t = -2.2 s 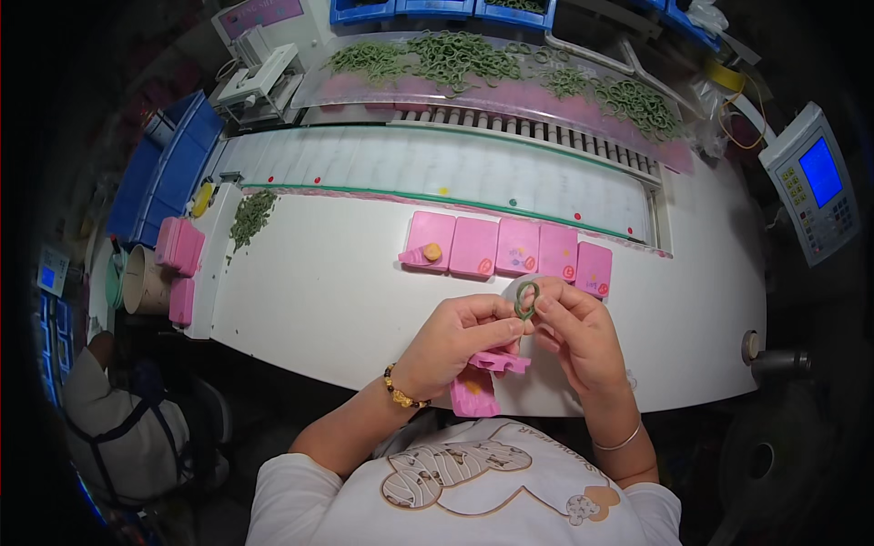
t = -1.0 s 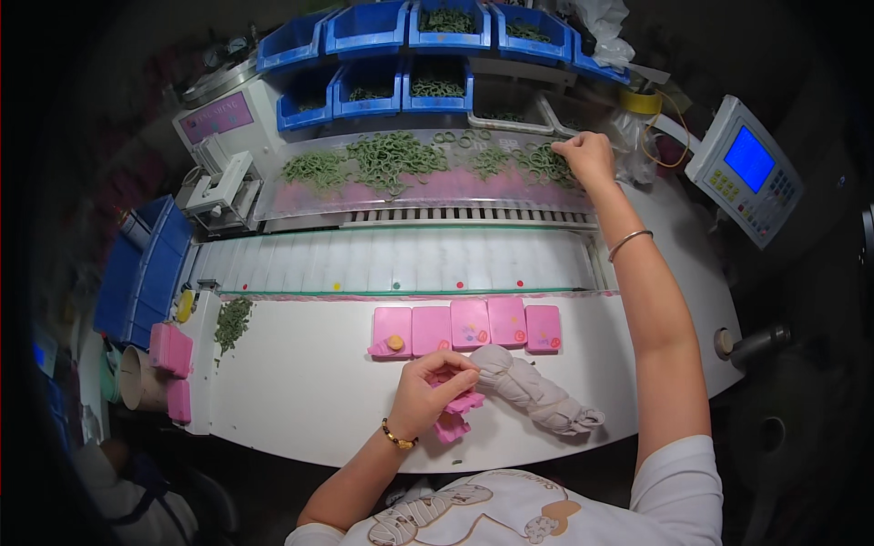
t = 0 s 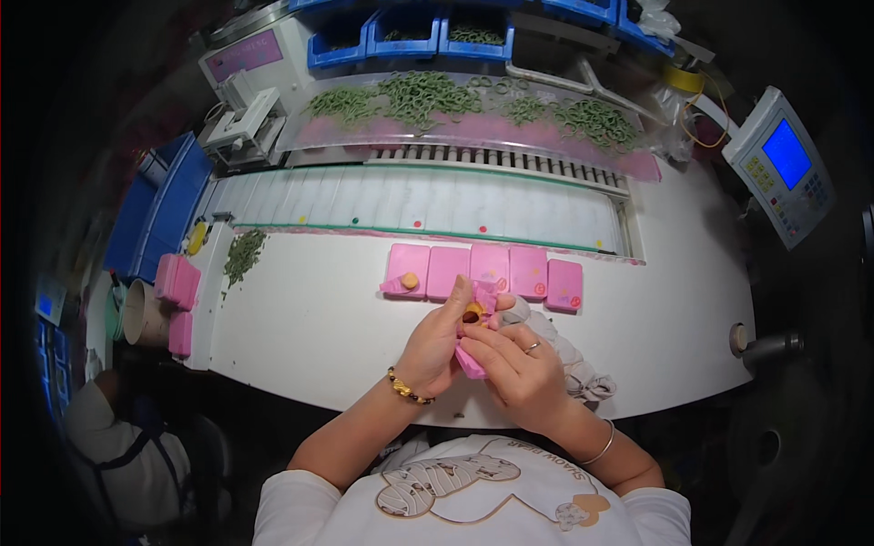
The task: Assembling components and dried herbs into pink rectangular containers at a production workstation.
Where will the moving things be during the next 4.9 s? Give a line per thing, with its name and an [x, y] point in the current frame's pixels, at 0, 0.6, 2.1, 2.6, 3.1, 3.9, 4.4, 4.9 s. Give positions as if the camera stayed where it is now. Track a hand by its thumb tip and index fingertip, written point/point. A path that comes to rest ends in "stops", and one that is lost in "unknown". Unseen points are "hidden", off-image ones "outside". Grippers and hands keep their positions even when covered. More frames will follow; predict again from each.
pink rubber mold with round hole: [475, 328] [462, 327] [349, 301] [443, 318] [468, 320] [483, 326] [497, 319] [495, 325]
pink mold insert with yellow plug: [404, 283] [404, 283] [392, 291] [535, 254] [537, 256] [484, 333] hidden hidden
tied gray cloth pouch: [560, 349] [520, 329] [563, 303] stops
left hand: [456, 276]/[505, 300] [431, 273]/[483, 291] [332, 277]/[342, 263] [465, 353]/[442, 284] [489, 364]/[467, 294] [503, 355]/[493, 288] [492, 341]/[487, 306] [487, 338]/[487, 314]
right hand: [488, 363]/[471, 339] [541, 352]/[518, 303] [414, 308]/[407, 286] [548, 262]/[548, 258] [535, 252]/[535, 249] [501, 333]/[501, 314] [512, 326]/[513, 295] [504, 334]/[509, 317]

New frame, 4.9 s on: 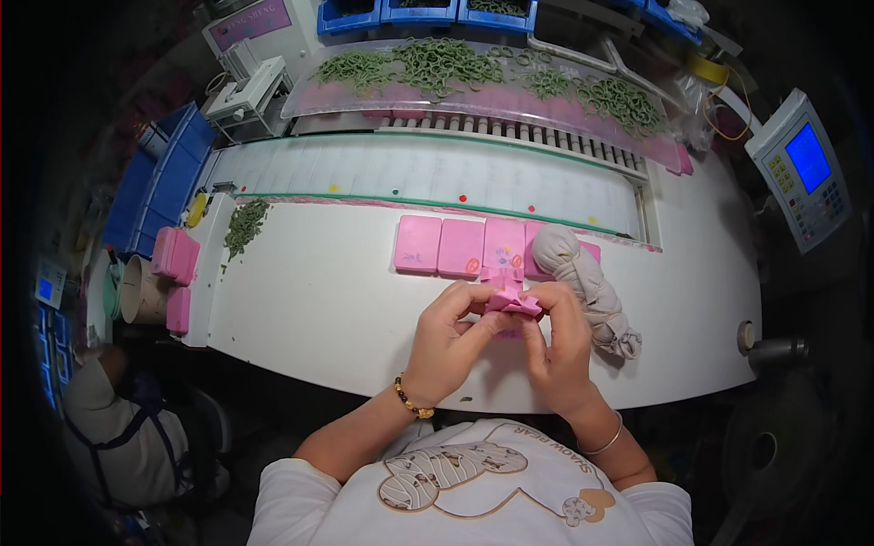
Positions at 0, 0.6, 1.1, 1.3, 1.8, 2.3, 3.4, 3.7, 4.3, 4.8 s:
pink rubber mold with round hole: [511, 304] [507, 296] [489, 298] [506, 310] [520, 331] [509, 321] [498, 312] [483, 318] [501, 292] [431, 219]
left hand: [501, 318]/[502, 292] [510, 319]/[504, 281] [477, 291]/[495, 283] [469, 282]/[515, 301] [500, 332]/[507, 318] [491, 317]/[494, 299] [468, 295]/[486, 298] [481, 302]/[491, 291] [484, 302]/[459, 273] [452, 250]/[433, 221]
right hand: [521, 315]/[528, 298] [513, 311]/[523, 281] [556, 282]/[550, 275] [526, 301]/[531, 283] [528, 330]/[526, 313] [518, 335]/[519, 306] [514, 313]/[496, 298] [508, 320]/[507, 298] [512, 308]/[522, 284] [528, 278]/[546, 238]

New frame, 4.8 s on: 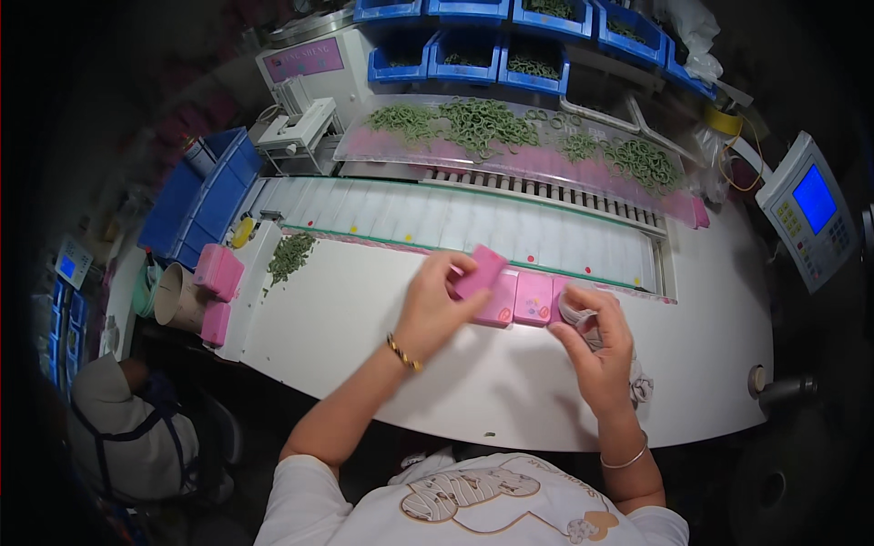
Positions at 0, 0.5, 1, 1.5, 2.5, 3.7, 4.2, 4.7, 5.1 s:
pink rubber mold with round hole: [478, 273] [389, 195] [376, 200] [376, 200] [376, 200] [376, 200] [376, 200] [376, 200] hidden
pink rubber mold with blue writing: [456, 291] [456, 291] [456, 291] [456, 291] [456, 291] [541, 383] [539, 351] [524, 381] [515, 383]
small pink rubber mold with red sticker: [610, 307] [610, 307] [610, 307] [609, 326] [554, 393] [605, 324] stops
tied gray cloth pouch: [587, 321] [584, 314] [656, 322] [672, 356] stops
green ring piece: hidden hidden hidden hidden hidden hidden [553, 340] [523, 368] [514, 368]
left hand: [485, 299]/[470, 271] [402, 209]/[383, 196] [449, 280]/[443, 247] [533, 357]/[538, 319] [542, 408]/[548, 382] [535, 414]/[558, 325] [547, 391]/[532, 345] [518, 331]/[544, 343] [513, 330]/[526, 343]
right hand: [554, 327]/[571, 292] [586, 344]/[597, 289] [635, 338]/[657, 289] [602, 353]/[621, 300] [563, 402]/[567, 383] [533, 404]/[548, 345] [565, 358]/[566, 318] [526, 390]/[536, 332] [531, 377]/[537, 340]

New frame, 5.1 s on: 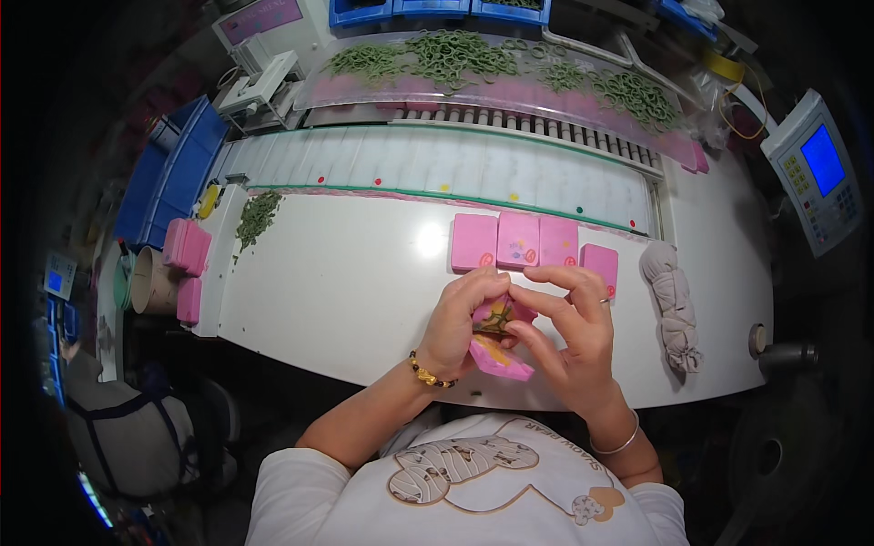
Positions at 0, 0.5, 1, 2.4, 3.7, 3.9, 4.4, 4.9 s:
pink rubber mold with blue writing: [500, 337] [498, 330] [492, 328] [509, 336] [493, 313] [493, 312] [507, 309] [498, 306]
green ring piece: [497, 321] [490, 326] [489, 325] [514, 301] [575, 58] hidden hidden hidden
left hand: [495, 277]/[510, 291] [478, 270]/[494, 288] [465, 267]/[484, 277] [511, 306]/[508, 300] [500, 262]/[497, 239] [498, 260]/[496, 241] [498, 244]/[519, 251] [482, 232]/[543, 265]
right hand: [517, 330]/[521, 289] [509, 327]/[518, 318] [509, 333]/[513, 329] [547, 296]/[553, 287] [576, 58]/[586, 67] [575, 65]/[585, 72] [512, 355]/[497, 328] [530, 378]/[506, 360]

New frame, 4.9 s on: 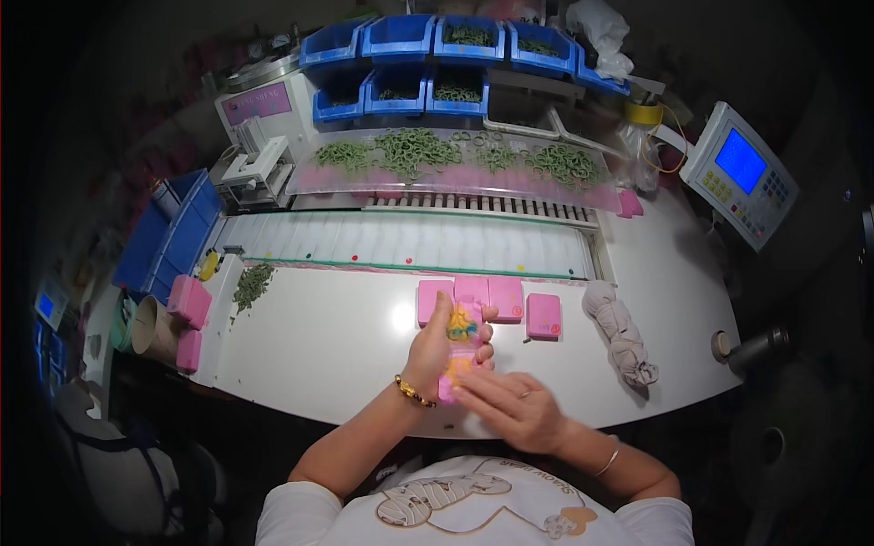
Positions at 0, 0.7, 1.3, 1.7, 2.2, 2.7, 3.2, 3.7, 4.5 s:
pink rubber mold with blue writing: [462, 351] [461, 365] [446, 378] [427, 352] [448, 355] [476, 328] [472, 311] [462, 308] [365, 229]
tied gray cloth pouch: [619, 333] [586, 304] [488, 359] [492, 391] [628, 352] stops
left hand: [442, 290]/[494, 312] [452, 304]/[492, 325] [440, 312]/[480, 322] [409, 316]/[453, 297] [425, 306]/[475, 325] [472, 333]/[487, 331] [475, 337]/[494, 328] [478, 355]/[467, 334] [375, 241]/[356, 231]
right hand: [494, 404]/[470, 386] [582, 329]/[578, 287] [511, 374]/[474, 347] [502, 410]/[470, 384] [587, 338]/[584, 308] [501, 350]/[501, 341] [512, 343]/[508, 320] [503, 362]/[511, 339] [558, 308]/[562, 282]

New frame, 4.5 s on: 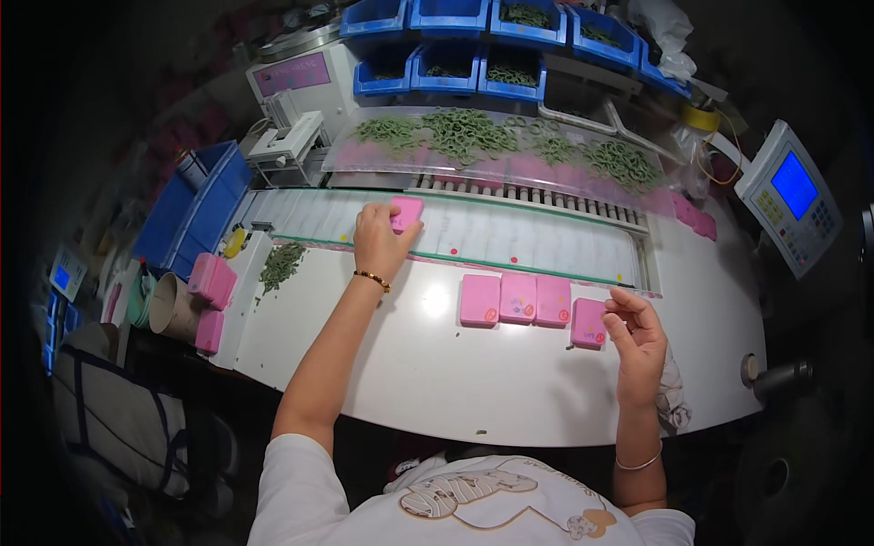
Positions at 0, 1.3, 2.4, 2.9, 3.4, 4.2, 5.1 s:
pink rubber mold with blue writing: [406, 214] [305, 196] [305, 196] [305, 196] [305, 196] [305, 196] hidden
left hand: [414, 225]/[394, 213] [417, 279]/[401, 300] [313, 120]/[284, 92] unknown
right hand: [606, 319]/[612, 292] [766, 258]/[775, 247] [827, 158]/[843, 147] unknown

